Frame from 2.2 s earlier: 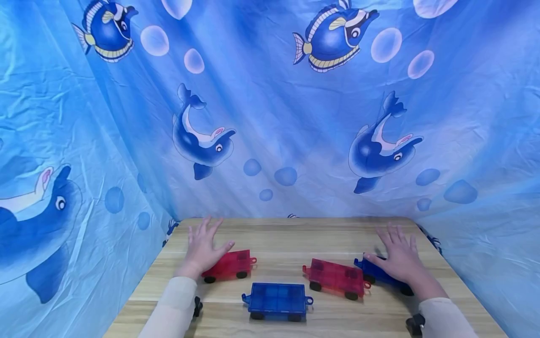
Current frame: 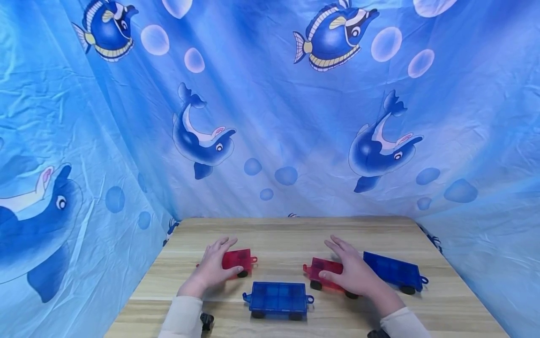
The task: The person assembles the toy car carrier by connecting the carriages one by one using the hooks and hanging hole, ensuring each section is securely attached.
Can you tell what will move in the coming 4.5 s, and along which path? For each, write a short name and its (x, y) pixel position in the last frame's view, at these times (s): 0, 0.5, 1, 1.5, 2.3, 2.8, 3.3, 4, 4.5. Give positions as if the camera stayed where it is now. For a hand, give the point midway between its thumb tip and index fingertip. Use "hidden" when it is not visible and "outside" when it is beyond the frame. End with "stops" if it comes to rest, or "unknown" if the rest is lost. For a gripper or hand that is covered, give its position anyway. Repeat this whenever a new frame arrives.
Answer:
blue toy carriage: (278, 299) (278, 299) (278, 299) (278, 299) (278, 297) (277, 295) (276, 292) (276, 286) (277, 281)
left hand: (233, 256) (233, 259) (230, 260) (230, 264) (229, 267) (228, 268) (224, 266) (219, 263) (219, 263)
right hand: (318, 259) (302, 270) (284, 282) (278, 296) (279, 301) (277, 299) (275, 295) (275, 289) (276, 283)

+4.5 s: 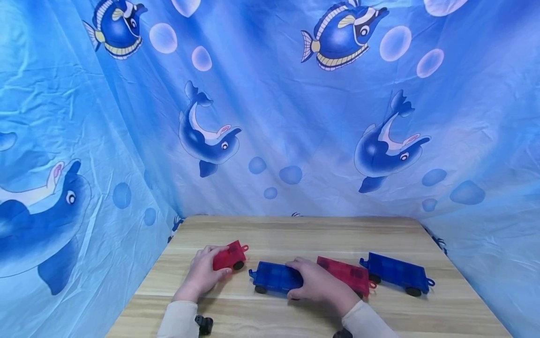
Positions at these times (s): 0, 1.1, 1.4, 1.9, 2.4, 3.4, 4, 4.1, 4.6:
red toy carriage: (223, 259) (225, 258) (227, 261) (228, 264) (229, 264) (229, 265) (229, 263) (229, 264) (229, 269)
blue toy carriage: (281, 280) (284, 269) stops
left hand: (223, 260) (227, 261) (229, 264) (230, 267) (231, 266) (231, 267) (231, 266) (232, 267) (231, 271)
right hand: (280, 282) (284, 272) stops

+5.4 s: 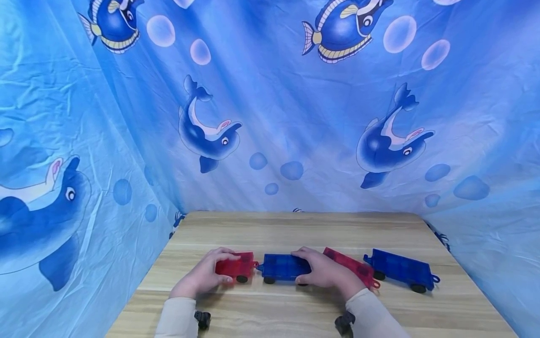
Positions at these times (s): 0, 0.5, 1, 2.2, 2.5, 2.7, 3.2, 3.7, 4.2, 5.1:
red toy carriage: (229, 268) (229, 268) (221, 267) (208, 266) (208, 266) (208, 266) (208, 266) (208, 266) (204, 266) (202, 266)
blue toy carriage: (289, 268) (288, 269) (277, 269) (264, 269) (264, 269) (264, 269) (264, 269) (264, 270) (261, 268) (259, 265)
red toy carriage: (348, 269) (348, 269) (348, 269) (346, 270) (346, 271) (345, 270) (338, 268) (333, 268) (332, 267) (326, 267)
left hand: (231, 271) (230, 273) (221, 272) (226, 255) (245, 252) (254, 253) (273, 265) (277, 273) (275, 272) (272, 267)
right hand: (288, 269) (287, 270) (289, 268) (332, 267) (333, 269) (332, 268) (326, 267) (321, 266) (320, 266) (314, 268)

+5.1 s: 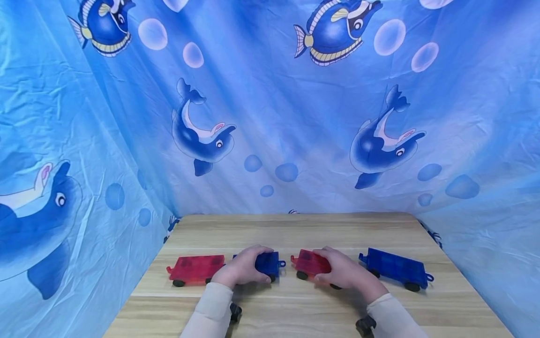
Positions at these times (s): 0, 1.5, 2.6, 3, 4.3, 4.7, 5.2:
red toy carriage: (321, 268) (319, 271) (318, 273) (318, 272) (315, 273) (308, 272) (305, 272)
left hand: (268, 268) (270, 267) (271, 269) (271, 269) (267, 272) (261, 272) (258, 273)
right hand: (309, 268) (305, 271) (304, 274) (304, 274) (307, 274) (326, 264) (360, 256)

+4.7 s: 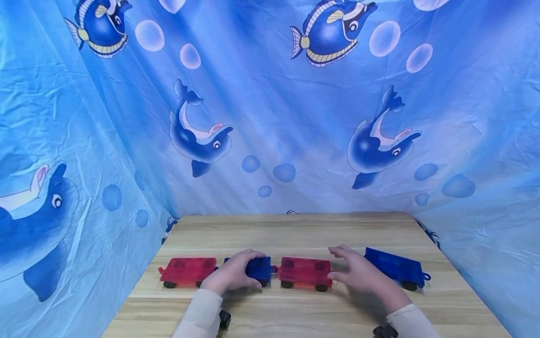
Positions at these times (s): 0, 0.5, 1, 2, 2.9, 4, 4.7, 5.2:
blue toy carriage: (393, 267) (393, 267) (393, 267) (386, 270) (380, 271) (376, 273) stops
left hand: (259, 273) (256, 273) (255, 274) (260, 265) (285, 262) (305, 272) stops
right hand: (324, 264) (358, 255) (372, 261) (365, 265) (360, 267) (355, 268) stops

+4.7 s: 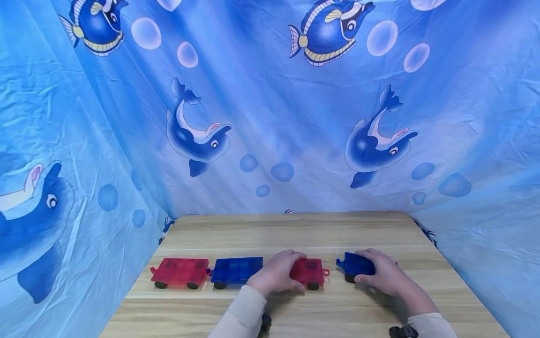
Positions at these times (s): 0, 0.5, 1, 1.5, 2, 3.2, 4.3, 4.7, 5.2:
red toy carriage: (181, 272) (181, 272) (181, 272) (181, 272) (181, 272) (181, 272) (183, 273) (192, 272) (204, 272)
blue toy carriage: (237, 271) (237, 271) (237, 271) (238, 271) (239, 272) (238, 271) (240, 272) (250, 272) (261, 271)
red toy carriage: (297, 272) (297, 272) (297, 271) (297, 271) (299, 271) (298, 272) (301, 273) (311, 273) (323, 274)
blue toy carriage: (372, 271) (371, 273) (369, 275) (367, 278) (363, 278) (361, 278) (364, 279) (374, 279) (386, 280)
left hand: (303, 275) (303, 275) (303, 274) (303, 272) (305, 274) (304, 276) (296, 274) (270, 270) (235, 270)
right hand: (352, 268) (351, 270) (350, 273) (346, 276) (342, 277) (340, 277) (344, 278) (353, 279) (366, 280)

